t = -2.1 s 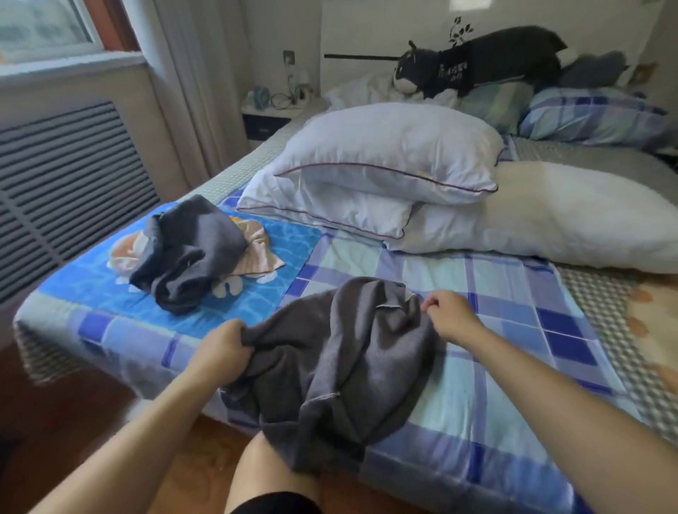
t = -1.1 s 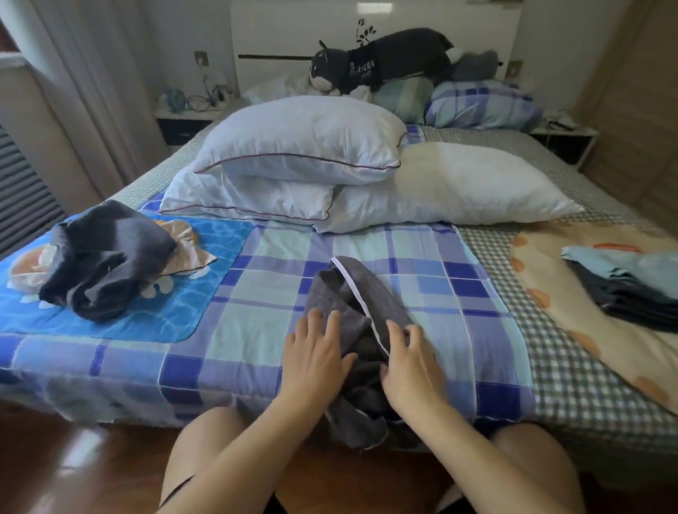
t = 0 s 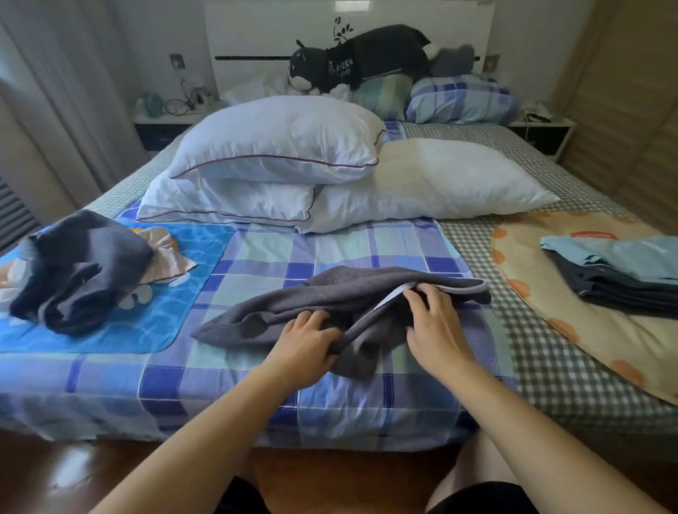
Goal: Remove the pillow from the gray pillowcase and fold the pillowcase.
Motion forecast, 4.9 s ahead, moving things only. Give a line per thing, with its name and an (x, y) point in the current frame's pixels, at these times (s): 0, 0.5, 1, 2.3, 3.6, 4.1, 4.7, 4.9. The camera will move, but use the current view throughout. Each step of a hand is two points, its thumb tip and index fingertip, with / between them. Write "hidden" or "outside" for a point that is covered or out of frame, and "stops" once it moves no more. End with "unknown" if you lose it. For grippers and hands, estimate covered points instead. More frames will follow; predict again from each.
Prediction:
gray pillowcase: (350, 307) (356, 318) (353, 330) (346, 342) (357, 129) (384, 64) (359, 301) (354, 301)
left hand: (333, 355)/(340, 342) (327, 353)/(331, 337) (352, 387)/(347, 384) (339, 370)/(340, 367) (161, 78)/(172, 74) outside (275, 289)/(255, 254) (276, 352)/(269, 327)
right hand: (417, 329)/(411, 296) (492, 373)/(481, 376) (392, 318)/(380, 290) (409, 348)/(398, 327) outside outside (464, 262)/(477, 231) (470, 334)/(479, 316)

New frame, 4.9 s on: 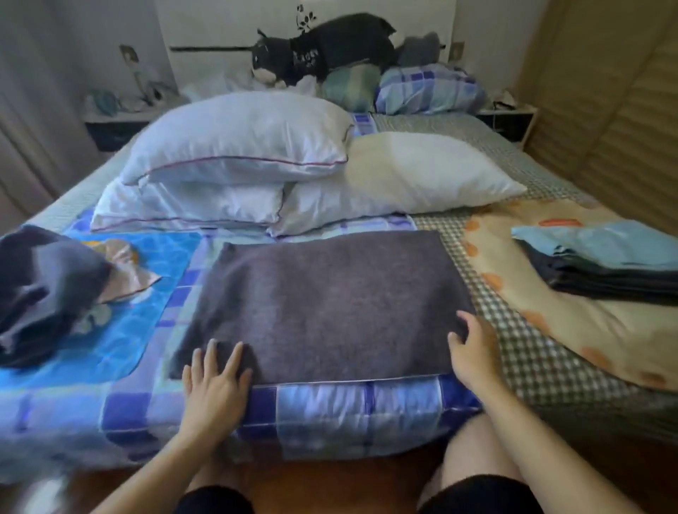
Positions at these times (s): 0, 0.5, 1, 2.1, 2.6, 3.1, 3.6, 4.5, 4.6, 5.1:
gray pillowcase: (331, 307) (342, 305) (357, 316) (334, 316) (331, 314) (333, 319) (348, 308) (354, 337) (340, 358) (27, 233)
left hand: (251, 368)/(243, 341) (200, 344)/(196, 362) (187, 386)/(195, 397) (355, 379)/(346, 373) (348, 367)/(346, 360) (321, 385)/(326, 363) (223, 367)/(236, 365) (321, 302)/(310, 292) (320, 290)/(318, 284) outside
right hand: (448, 334)/(456, 315) (521, 321)/(519, 320) (220, 424)/(225, 416) (371, 371)/(368, 370) (372, 354)/(367, 355) (503, 360)/(502, 367) (437, 364)/(445, 322) (351, 297)/(362, 279) (322, 308)/(313, 287) (57, 160)/(49, 142)

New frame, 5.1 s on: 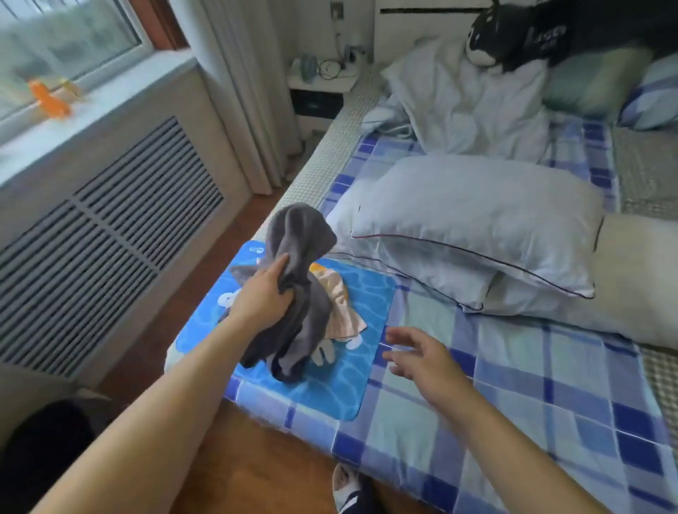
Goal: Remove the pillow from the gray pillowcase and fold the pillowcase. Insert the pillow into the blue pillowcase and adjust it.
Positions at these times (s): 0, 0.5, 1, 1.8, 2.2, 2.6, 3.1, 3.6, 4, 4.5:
gray pillowcase: (291, 276) (301, 304) stops
cream-white pillow: (625, 278) (625, 278) (625, 278) outside outside outside (497, 405) (464, 376) stops
left hand: (292, 293)/(282, 260) (465, 363)/(474, 363) outside outside outside outside (471, 421)/(457, 418) (638, 451)/(628, 416) (668, 462)/(650, 432) (638, 482)/(626, 455)
right hand: (389, 357)/(382, 335) (570, 402)/(560, 397) outside outside outside outside outside outside outside outside

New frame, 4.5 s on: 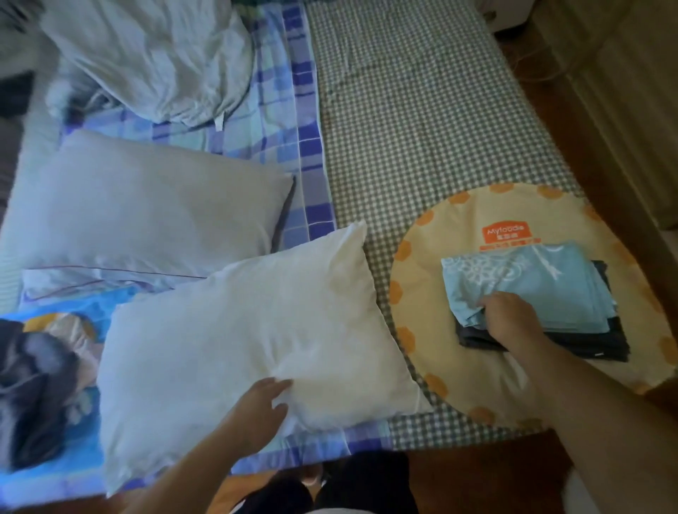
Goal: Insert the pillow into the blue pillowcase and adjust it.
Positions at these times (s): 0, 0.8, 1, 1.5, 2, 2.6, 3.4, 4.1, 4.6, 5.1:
light blue pillowcase: (528, 286) outside outside outside outside (107, 457) outside hidden (167, 378) (206, 381)
left hand: (281, 400)/(288, 374) outside/(19, 393) outside unknown
right hand: (491, 309)/(483, 303) outside outside unknown

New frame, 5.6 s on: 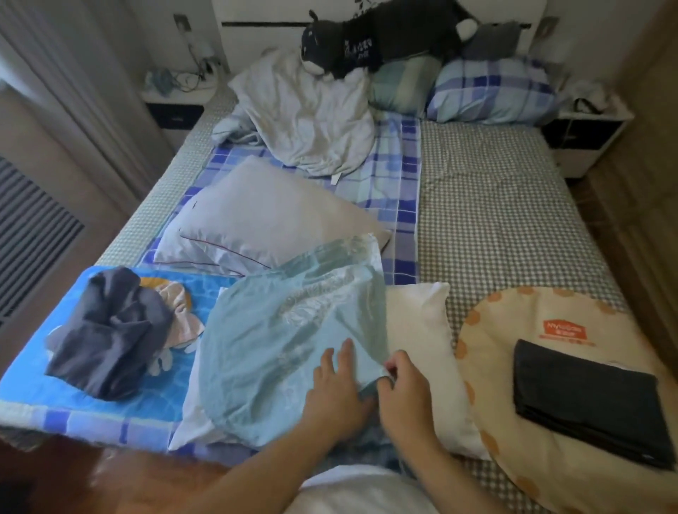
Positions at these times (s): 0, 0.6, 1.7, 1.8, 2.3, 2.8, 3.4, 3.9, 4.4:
light blue pillowcase: (297, 339) (362, 380) (372, 268) (370, 274) (382, 274) (382, 308) (364, 346) (353, 321) (375, 330)
left hand: (371, 387)/(345, 339) (365, 407)/(349, 399) (373, 198)/(340, 186) (336, 143)/(316, 157) (331, 178)/(322, 190) (350, 212)/(334, 214) (357, 261)/(352, 252) (340, 217)/(346, 220) (334, 220)/(338, 222)
right hand: (382, 373)/(383, 375) (427, 324)/(416, 333) (486, 40)/(454, 60) (416, 63)/(405, 112) (435, 136)/(412, 118) (407, 167)/(404, 144) (375, 266)/(368, 244) (346, 198)/(338, 190) (398, 210)/(377, 212)

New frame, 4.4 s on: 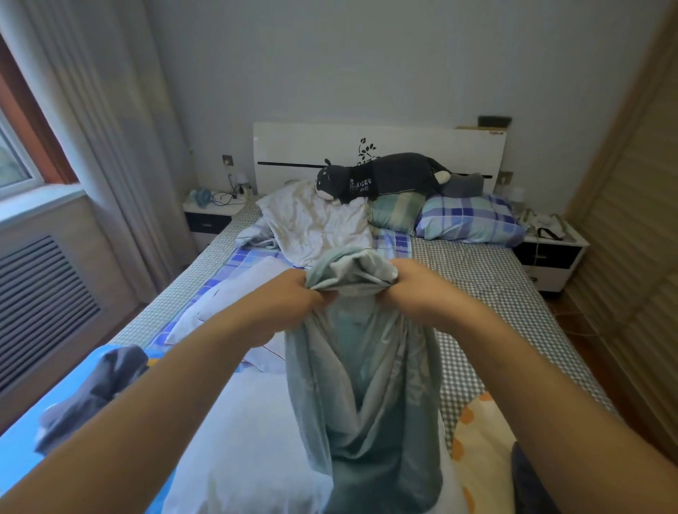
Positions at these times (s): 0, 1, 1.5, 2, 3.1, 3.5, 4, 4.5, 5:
cream-white pillow: (275, 450) (275, 450) (275, 450) (275, 450) (239, 411) (230, 403) (219, 380) (302, 394) (315, 376)
light blue pillowcase: (366, 376) (350, 358) (339, 395) (330, 425) (76, 398) (87, 399) (205, 365) (223, 384) (266, 361)
left hand: (340, 293)/(342, 294) (358, 296)/(357, 291) (317, 312)/(313, 325) (323, 383)/(344, 369) (75, 384)/(83, 389) (96, 377)/(104, 382) (242, 370)/(248, 372) (244, 353)/(237, 358) (243, 382)/(268, 370)
right hand: (382, 290)/(369, 292) (372, 269)/(353, 265) (336, 300)/(339, 308) (337, 348)/(328, 336) (225, 374)/(245, 363) (234, 398)/(242, 396) (276, 383)/(274, 365) (290, 382)/(280, 375) (287, 373)/(290, 333)

